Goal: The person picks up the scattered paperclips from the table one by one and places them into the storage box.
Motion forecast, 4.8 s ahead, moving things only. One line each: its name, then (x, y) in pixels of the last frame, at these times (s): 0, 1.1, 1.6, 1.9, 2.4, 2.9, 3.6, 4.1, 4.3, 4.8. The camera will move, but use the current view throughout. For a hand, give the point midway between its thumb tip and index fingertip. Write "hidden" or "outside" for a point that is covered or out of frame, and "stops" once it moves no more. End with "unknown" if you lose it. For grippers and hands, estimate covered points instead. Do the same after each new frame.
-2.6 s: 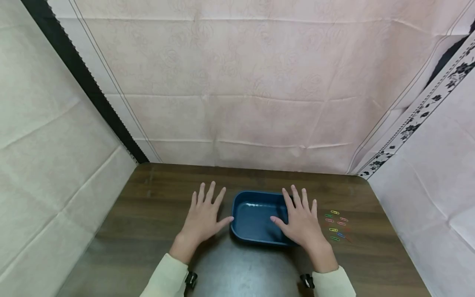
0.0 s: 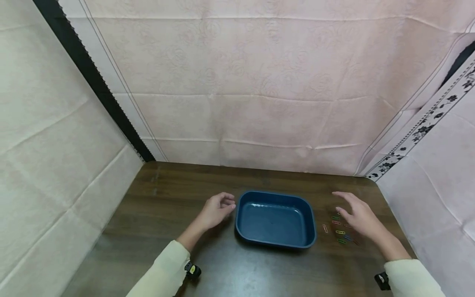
yellow paperclip: (341, 214) (341, 214) (341, 214) (341, 214) (341, 213) (340, 213) (340, 214) (339, 210) (338, 207) (330, 203)
right hand: (333, 200) (341, 208) (342, 211) (341, 213) (341, 214) (341, 214) (341, 214) (339, 211) (338, 209) (330, 204)

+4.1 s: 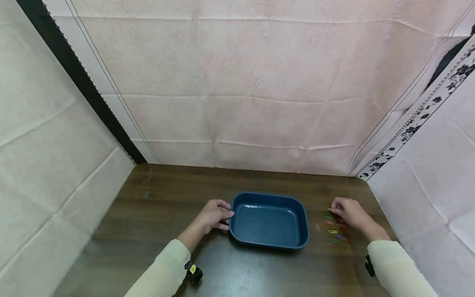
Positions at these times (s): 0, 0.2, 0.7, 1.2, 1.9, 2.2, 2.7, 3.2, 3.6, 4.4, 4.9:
yellow paperclip: (331, 210) (330, 207) (322, 203) (306, 201) (283, 207) (277, 208) (266, 214) (258, 219) (255, 220) (247, 228) (244, 231)
right hand: (331, 211) (330, 208) (322, 204) (307, 202) (283, 207) (276, 209) (265, 215) (258, 220) (253, 221) (246, 228) (242, 232)

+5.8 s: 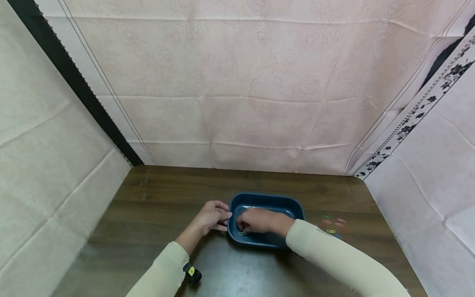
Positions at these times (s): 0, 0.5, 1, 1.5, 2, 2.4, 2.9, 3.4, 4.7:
right hand: (240, 233) (243, 229) (251, 224) (260, 221) (271, 217) (282, 213) (297, 209) (311, 206) (337, 214)

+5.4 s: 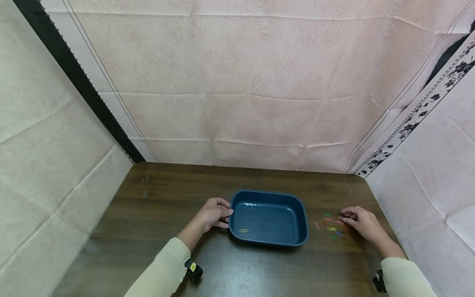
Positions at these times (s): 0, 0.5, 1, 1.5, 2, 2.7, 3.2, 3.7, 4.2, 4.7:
pink paperclip: (341, 218) (340, 218) (341, 218) (340, 217) (340, 217) (336, 214) (327, 210) (317, 208) (309, 207) (302, 208)
right hand: (341, 217) (339, 219) (340, 218) (340, 218) (340, 219) (335, 214) (326, 209) (317, 209) (309, 208) (300, 207)

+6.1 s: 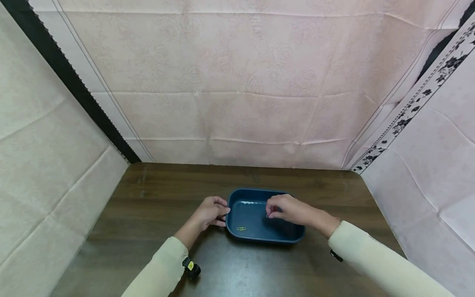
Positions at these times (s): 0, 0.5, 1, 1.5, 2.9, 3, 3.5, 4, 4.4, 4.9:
pink paperclip: (268, 216) (261, 220) (258, 223) (254, 227) stops
right hand: (267, 217) (260, 222) (256, 223) (252, 227) (252, 231) (252, 231) (251, 231) (254, 227) (257, 224) (261, 217)

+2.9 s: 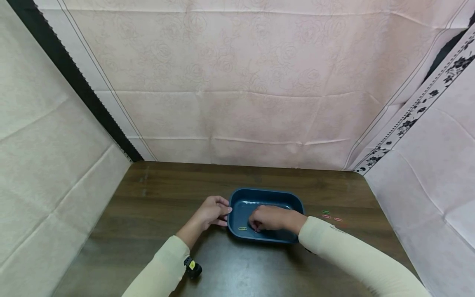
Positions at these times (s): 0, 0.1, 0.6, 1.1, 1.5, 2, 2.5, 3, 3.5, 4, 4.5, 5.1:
right hand: (254, 231) (254, 231) (253, 231) (255, 228) (259, 224) (263, 218) (274, 212) (286, 209) (303, 204) (316, 202) (322, 204) (323, 208)

